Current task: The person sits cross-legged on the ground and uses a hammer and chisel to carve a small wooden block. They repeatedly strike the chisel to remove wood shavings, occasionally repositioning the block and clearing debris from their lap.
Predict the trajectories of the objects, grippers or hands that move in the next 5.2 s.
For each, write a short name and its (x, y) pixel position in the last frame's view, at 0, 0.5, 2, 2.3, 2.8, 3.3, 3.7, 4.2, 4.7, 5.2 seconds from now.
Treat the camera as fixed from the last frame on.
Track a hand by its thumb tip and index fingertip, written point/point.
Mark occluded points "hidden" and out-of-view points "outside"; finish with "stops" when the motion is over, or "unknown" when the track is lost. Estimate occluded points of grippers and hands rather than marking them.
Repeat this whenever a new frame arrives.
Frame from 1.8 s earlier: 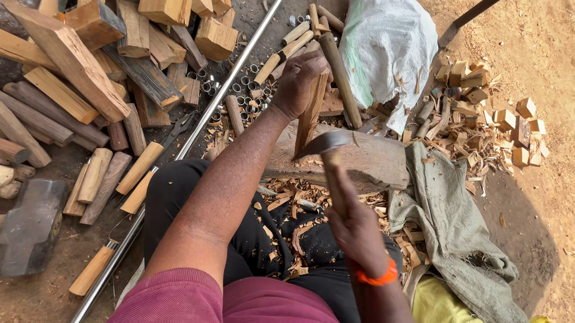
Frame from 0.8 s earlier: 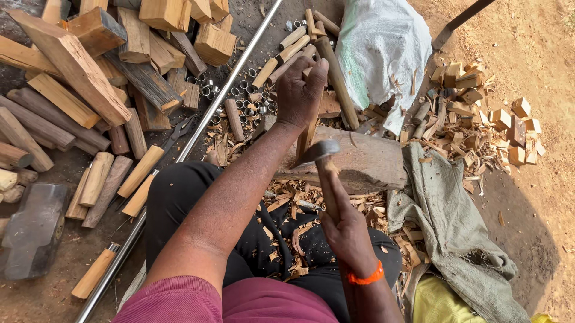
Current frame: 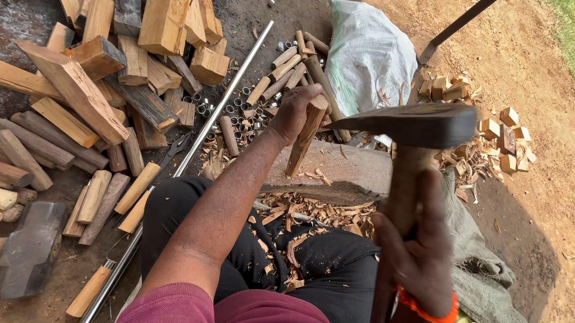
short wooden block: (306, 135) (312, 137) (317, 137) (317, 133) (316, 131) (316, 129) (314, 134) (311, 129) (302, 138) (305, 139)
adze hammer with wooden handle: (407, 184) (481, 198) (456, 187) (326, 185) (336, 181) (328, 183) (389, 184) (375, 183) (369, 182) (361, 173)
left hand: (317, 87)/(327, 107) (326, 91)/(335, 106) (336, 89)/(341, 112) (334, 85)/(340, 102) (330, 82)/(337, 103) (331, 81)/(337, 101) (328, 81)/(335, 100) (322, 75)/(331, 94) (312, 87)/(323, 109) (319, 91)/(327, 114)
right hand: (376, 222)/(423, 174) (415, 227)/(493, 181) (410, 225)/(479, 183) (325, 218)/(337, 167) (335, 213)/(355, 161) (331, 214)/(351, 164) (359, 224)/(392, 177) (349, 223)/(379, 177) (353, 225)/(378, 176) (348, 215)/(374, 165)

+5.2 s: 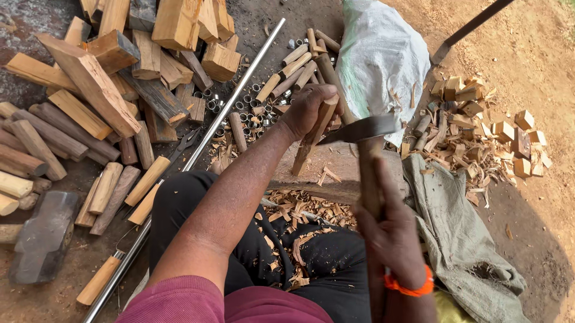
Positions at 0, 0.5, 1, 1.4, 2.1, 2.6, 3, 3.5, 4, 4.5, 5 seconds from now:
adze hammer with wooden handle: (370, 170) (341, 189) (350, 177) (327, 185) (355, 183) (372, 181) (354, 173) (347, 173) (344, 176) (339, 178) (335, 181)
left hand: (330, 86)/(337, 110) (329, 83)/(337, 106) (333, 82)/(341, 104) (329, 80)/(338, 102) (323, 73)/(332, 98) (323, 78)/(334, 103) (332, 90)/(340, 111) (333, 88)/(341, 109) (334, 85)/(342, 106) (336, 85)/(343, 105) (334, 80)/(342, 99)
right hand: (356, 212)/(384, 162) (341, 217)/(359, 168) (344, 214)/(366, 165) (331, 221)/(346, 173) (343, 224)/(362, 179) (359, 223)/(385, 174) (354, 213)/(386, 159) (346, 214)/(373, 162) (342, 213)/(368, 162) (343, 212)/(367, 158) (336, 222)/(355, 173)

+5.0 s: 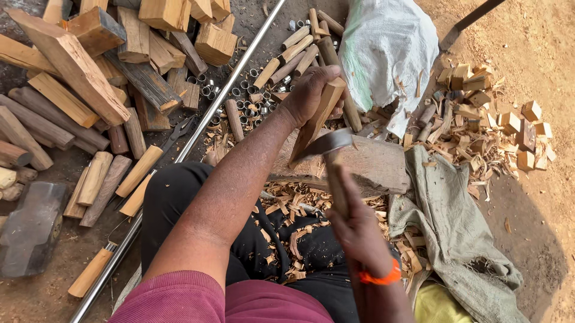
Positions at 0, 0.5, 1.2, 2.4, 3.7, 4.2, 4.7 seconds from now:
short wooden block: (318, 119) (314, 116) (306, 134) (281, 93) (302, 86) (298, 114) (315, 122)
adze hammer with wooden handle: (335, 175) (326, 179) (359, 180) (346, 183) (347, 178) (345, 166) (345, 176)
left hand: (336, 68)/(344, 89) (330, 62)/(340, 86) (325, 60)/(324, 85) (253, 44)/(253, 59) (302, 128)/(314, 111) (291, 88)/(317, 92) (330, 73)/(332, 95)
right hand: (335, 217)/(356, 166) (330, 215)/(350, 165) (339, 219)/(363, 174) (330, 209)/(355, 170) (336, 194)/(363, 162) (322, 220)/(344, 182) (336, 212)/(354, 167)

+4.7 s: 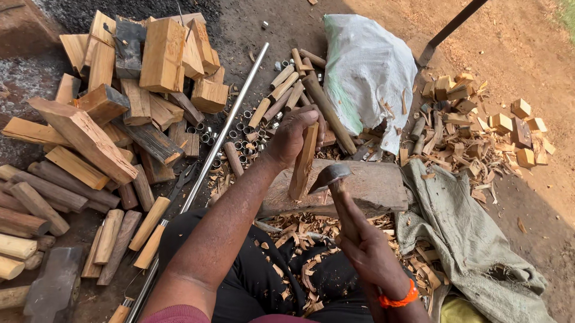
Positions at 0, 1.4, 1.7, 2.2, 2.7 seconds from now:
adze hammer with wooden handle: (344, 205) (398, 209) (387, 197) (377, 195) (336, 204)
right hand: (341, 242)/(351, 194) (361, 236)/(389, 182) (373, 244)/(406, 193) (365, 238)/(395, 183) (329, 233)/(343, 187)

